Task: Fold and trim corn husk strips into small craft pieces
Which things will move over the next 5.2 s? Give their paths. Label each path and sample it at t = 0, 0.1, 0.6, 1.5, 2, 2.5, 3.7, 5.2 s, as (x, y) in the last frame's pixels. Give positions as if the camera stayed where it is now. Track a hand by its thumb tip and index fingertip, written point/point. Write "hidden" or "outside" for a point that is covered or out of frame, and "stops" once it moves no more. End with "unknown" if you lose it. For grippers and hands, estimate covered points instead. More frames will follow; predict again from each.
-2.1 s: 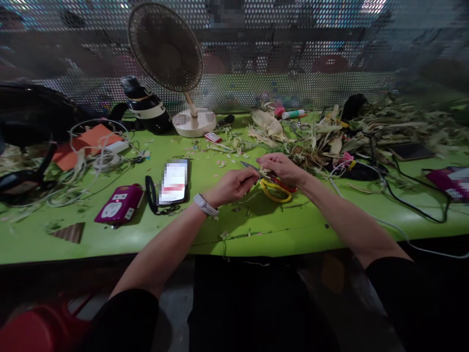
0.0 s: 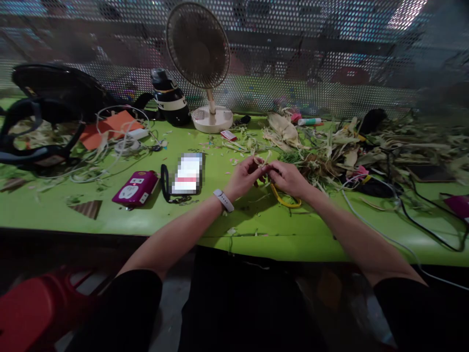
pale corn husk strip: (263, 164) (263, 164) (262, 162) (265, 172) (267, 174) (271, 169) (272, 169) (267, 169)
left hand: (271, 167)/(263, 166) (270, 166)/(263, 166) (270, 167)/(263, 167) (267, 177)/(272, 175) (268, 176)/(267, 181) (270, 171)/(270, 172) (272, 170)/(271, 177) (269, 165)/(265, 175)
right hand: (267, 172)/(269, 177) (267, 172)/(270, 177) (266, 174)/(270, 178) (265, 167)/(271, 175) (267, 164)/(275, 174) (277, 152)/(283, 167) (273, 161)/(270, 163) (274, 168)/(277, 170)

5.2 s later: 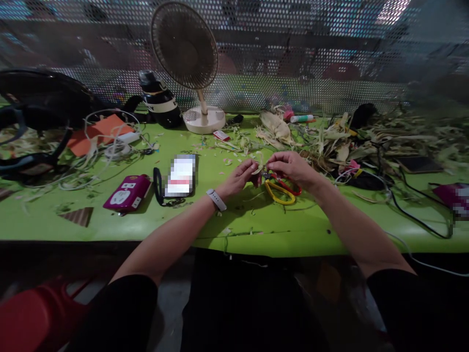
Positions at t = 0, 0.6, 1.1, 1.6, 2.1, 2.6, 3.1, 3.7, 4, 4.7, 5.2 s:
pale corn husk strip: (259, 168) (260, 162) (257, 159) (254, 160) (253, 158) (258, 162) (257, 166) (262, 170) (266, 172) (274, 180) (269, 175)
left hand: (262, 164)/(258, 174) (259, 164)/(256, 170) (257, 160)/(256, 170) (254, 161)/(250, 168) (260, 161)/(254, 177) (261, 162)/(259, 172) (264, 168)/(256, 175) (268, 174)/(261, 180) (267, 175)/(258, 180) (269, 182)/(263, 187) (266, 178)/(260, 184)
right hand: (267, 167)/(270, 169) (268, 160)/(273, 166) (262, 165)/(257, 162) (262, 163)/(262, 166) (262, 161)/(268, 171) (262, 165)/(264, 174) (262, 162)/(268, 172) (264, 162)/(271, 176) (264, 158)/(270, 173) (271, 153)/(275, 175) (268, 161)/(282, 172)

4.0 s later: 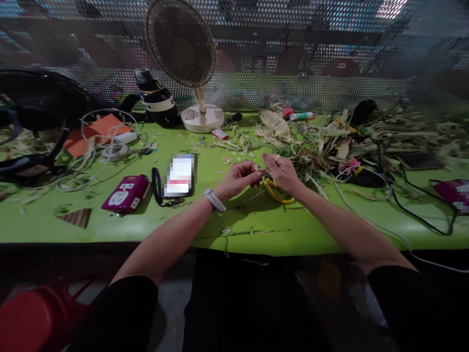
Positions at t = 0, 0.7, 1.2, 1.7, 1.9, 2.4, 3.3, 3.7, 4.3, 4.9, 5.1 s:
pale corn husk strip: (265, 170) (274, 178) (268, 173) (264, 170) (262, 168) (258, 165) (257, 162) (260, 162) (261, 163) (260, 160) (261, 157)
left hand: (266, 174)/(257, 179) (268, 180)/(262, 185) (266, 177)/(259, 183) (259, 165)/(256, 173) (259, 163)/(254, 171) (257, 160)/(253, 167) (256, 158)/(251, 168) (260, 161)/(257, 168) (256, 166)/(258, 170) (259, 161)/(257, 164) (257, 165)/(257, 164)
right hand: (263, 156)/(270, 172) (271, 151)/(275, 173) (267, 160)/(282, 170) (260, 164)/(267, 174) (263, 154)/(268, 167) (256, 164)/(264, 175) (259, 166)/(261, 171) (260, 169)/(261, 173) (256, 172)/(259, 174) (264, 157)/(268, 169) (262, 156)/(267, 169)

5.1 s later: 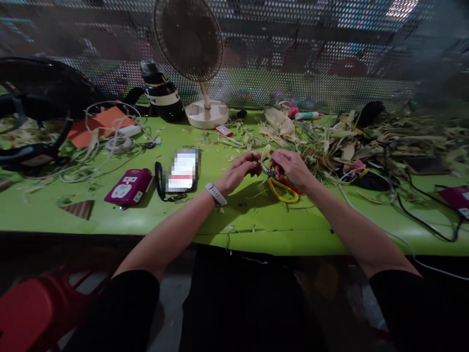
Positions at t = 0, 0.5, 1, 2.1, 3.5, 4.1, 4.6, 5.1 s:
pale corn husk strip: (266, 155) (271, 164) (263, 166) (266, 167) (259, 161) (264, 165) (264, 163) (266, 161)
left hand: (261, 162)/(261, 162) (270, 173)/(266, 173) (263, 171)/(265, 173) (263, 168)/(264, 170) (265, 158)/(255, 170) (266, 158)/(260, 171) (269, 165)/(262, 175) (270, 168)/(262, 175)
right hand: (266, 154)/(271, 168) (272, 152)/(278, 167) (262, 160)/(271, 170) (272, 152)/(276, 169) (263, 170)/(264, 169) (268, 168)/(267, 168) (264, 161)/(274, 171) (268, 157)/(277, 169)

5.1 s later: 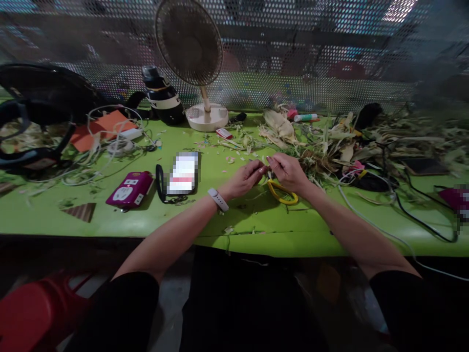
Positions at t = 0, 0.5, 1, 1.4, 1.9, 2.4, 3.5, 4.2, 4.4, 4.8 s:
pale corn husk strip: (265, 163) (266, 162) (263, 166) (266, 160) (269, 162) (267, 166) (270, 172) (264, 163) stops
left hand: (269, 170)/(262, 177) (267, 168)/(268, 165) (267, 173)/(267, 168) (260, 157)/(259, 174) (270, 165)/(261, 179) (262, 161)/(257, 173) (264, 165)/(254, 176) (262, 166)/(257, 177) (259, 167)/(256, 176) (263, 165)/(255, 176)
right hand: (267, 159)/(276, 170) (279, 146)/(278, 160) (266, 160)/(272, 162) (265, 161)/(271, 164) (268, 160)/(275, 172) (260, 168)/(263, 174) (264, 158)/(269, 174) (260, 164)/(268, 176) (261, 166)/(267, 172) (260, 167)/(265, 172)

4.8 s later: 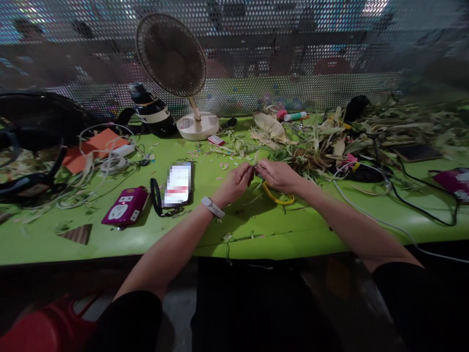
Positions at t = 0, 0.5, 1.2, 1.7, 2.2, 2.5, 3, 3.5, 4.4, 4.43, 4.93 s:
left hand: (256, 169)/(249, 180) (258, 171)/(252, 182) (257, 167)/(255, 171) (251, 162)/(253, 162) (256, 166)/(255, 160) (256, 165)/(256, 158) (254, 165)/(253, 161) (258, 170)/(247, 153) (253, 165)/(253, 158) (253, 164)/(253, 160) (253, 163)/(250, 163)
right hand: (254, 171)/(259, 175) (257, 166)/(262, 174) (258, 168)/(262, 173) (257, 161)/(263, 177) (252, 166)/(254, 174) (253, 169)/(258, 176) (253, 170)/(259, 178) (257, 165)/(259, 170) (264, 159)/(264, 163) (264, 159)/(264, 163) (262, 164)/(261, 167)

